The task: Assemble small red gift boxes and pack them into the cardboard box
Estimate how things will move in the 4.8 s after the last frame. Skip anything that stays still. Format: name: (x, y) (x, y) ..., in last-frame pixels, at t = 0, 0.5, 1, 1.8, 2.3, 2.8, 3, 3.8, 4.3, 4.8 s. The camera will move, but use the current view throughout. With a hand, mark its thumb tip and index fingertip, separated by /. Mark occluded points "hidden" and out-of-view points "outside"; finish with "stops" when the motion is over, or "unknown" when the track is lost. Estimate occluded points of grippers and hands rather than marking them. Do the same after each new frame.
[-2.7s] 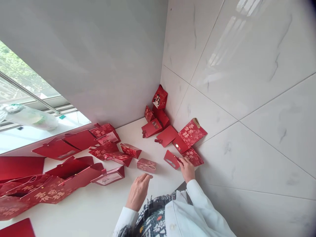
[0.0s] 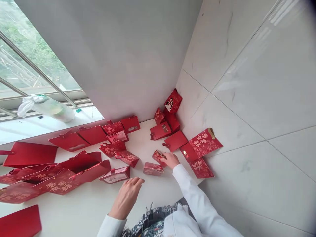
plain red gift box: (175, 141) (173, 141) (171, 142) (132, 139) (134, 136) (132, 131) (131, 129) stops
plain red gift box: (160, 130) (160, 130) (160, 130) (159, 132) (159, 135) (143, 143) (134, 142) (136, 139) stops
plain red gift box: (172, 122) (172, 122) (172, 122) (172, 122) (172, 122) (172, 122) (172, 122) (157, 134) (141, 120) (143, 119)
left hand: (137, 185)/(144, 185) (138, 188)/(144, 187) (144, 162)/(150, 159) (130, 138)/(131, 135) (132, 134)/(132, 132) (130, 129)/(133, 126) (133, 126)/(133, 122) (131, 137)/(136, 128) (128, 138)/(136, 129) (132, 135)/(137, 127)

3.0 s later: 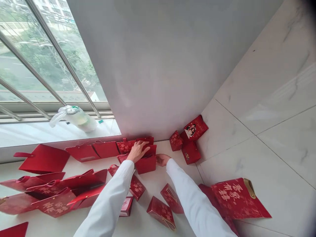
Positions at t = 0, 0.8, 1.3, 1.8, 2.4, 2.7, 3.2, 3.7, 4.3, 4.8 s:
plain red gift box: (191, 152) (173, 163) (159, 142) (162, 141) stops
small red floral gift box: (176, 140) (176, 140) (176, 140) (177, 146) (169, 174) (169, 175) (169, 176) (167, 181) (165, 184) (168, 183)
red gift box with couple picture: (196, 128) (196, 128) (196, 128) (196, 128) (195, 127) (195, 127) (190, 131) (165, 158) stops
plain red gift box: hidden hidden hidden hidden (186, 139) (186, 139) (186, 139) (186, 139) (183, 147) (176, 153)
left hand: (149, 148)/(150, 143) (145, 161)/(152, 151) (142, 162)/(151, 151) (147, 160)/(153, 150) (168, 166)/(168, 169) (168, 176)/(169, 171) (165, 174)/(168, 173) (163, 182)/(166, 184) (164, 190)/(164, 193) (163, 174)/(169, 171)
right hand: (155, 153)/(156, 155) (182, 160)/(181, 155) (166, 139)/(159, 136) (182, 144)/(180, 141) (195, 135)/(202, 133) (197, 132)/(203, 132) (196, 136)/(197, 137) (180, 160)/(179, 160) (188, 142)/(189, 144) (178, 166)/(174, 155)

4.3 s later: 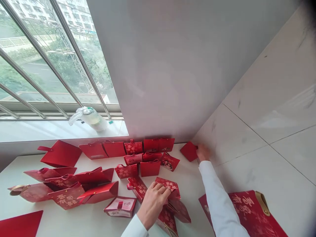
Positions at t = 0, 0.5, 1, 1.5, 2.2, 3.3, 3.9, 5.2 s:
small red floral gift box: (169, 188) (172, 186) (208, 163) (192, 144) (195, 144) stops
plain red gift box: (189, 151) (181, 156) stops
small red floral gift box: (133, 147) (133, 147) (133, 147) (133, 147) (140, 141) (201, 157) (202, 161) (202, 161)
red floral gift box with gold handle: (254, 214) (254, 214) (254, 214) (254, 214) (254, 214) (254, 214) (247, 209) outside
left hand: (168, 193)/(168, 197) (168, 177)/(174, 175) (170, 187)/(178, 181) (122, 179)/(127, 171) (135, 138)/(136, 137) unknown
right hand: (194, 147)/(196, 148) (183, 170)/(180, 159) (213, 164)/(215, 172) (195, 146)/(198, 146) (190, 169)/(190, 161) (206, 163)/(213, 162) (259, 212)/(269, 201) (207, 236)/(214, 220)

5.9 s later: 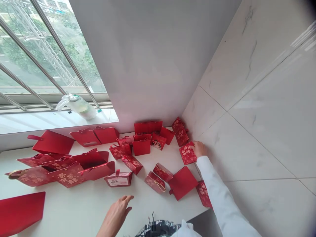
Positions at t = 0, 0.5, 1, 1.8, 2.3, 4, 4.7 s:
red floral gift box with gold handle: (155, 182) (155, 182) (155, 182) (155, 182) (155, 182) (116, 216) (148, 179)
red floral gift box with gold handle: (163, 172) (163, 172) (163, 172) (163, 172) (194, 174) (206, 195) (206, 195)
red floral gift box with gold handle: (204, 194) (210, 192) (208, 187) (195, 164) stops
plain red gift box with ribbon tab: (183, 183) (183, 183) (185, 178) (180, 199) (179, 201) hidden (145, 193)
left hand: (126, 206)/(133, 198) (141, 191)/(149, 180) (191, 190)/(199, 178) (175, 206)/(177, 203) (148, 215)/(152, 208) (102, 224)/(108, 222) (142, 177)/(145, 178)
right hand: (192, 146)/(192, 146) (210, 177)/(212, 176) (214, 188)/(213, 185) (186, 168)/(189, 160) (201, 183)/(200, 181) unknown

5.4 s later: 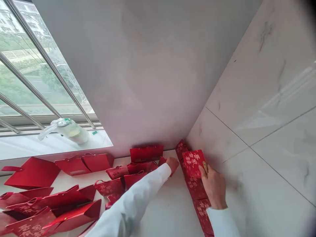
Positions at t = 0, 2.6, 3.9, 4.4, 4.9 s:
red floral gift box with gold handle: (195, 163) (177, 157) stops
plain red gift box: (164, 163) (161, 175) stops
red floral gift box with gold lettering: (35, 224) (180, 218) hidden (187, 188) (187, 188)
red floral gift box with gold handle: hidden hidden outside outside (53, 226)
red floral gift box with gold lettering: (37, 206) (37, 206) (37, 206) outside outside
left hand: (175, 171)/(175, 167) (174, 195)/(175, 205) outside outside (39, 229)/(67, 214)
right hand: (201, 167)/(202, 171) (192, 163)/(195, 160) outside outside outside

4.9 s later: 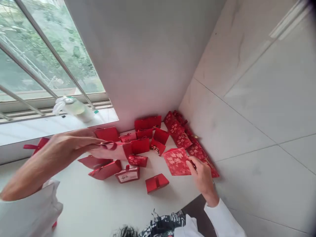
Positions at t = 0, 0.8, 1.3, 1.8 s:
red floral gift box with gold handle: (110, 151) (201, 172) (204, 175) hidden
red floral gift box with gold lettering: (177, 161) (191, 154) stops
left hand: (112, 140)/(118, 142) (202, 166)/(202, 168) (211, 174)/(212, 174) (172, 190)/(167, 176)
right hand: (188, 161)/(184, 160) (227, 157)/(222, 157) (210, 181)/(209, 178) unknown

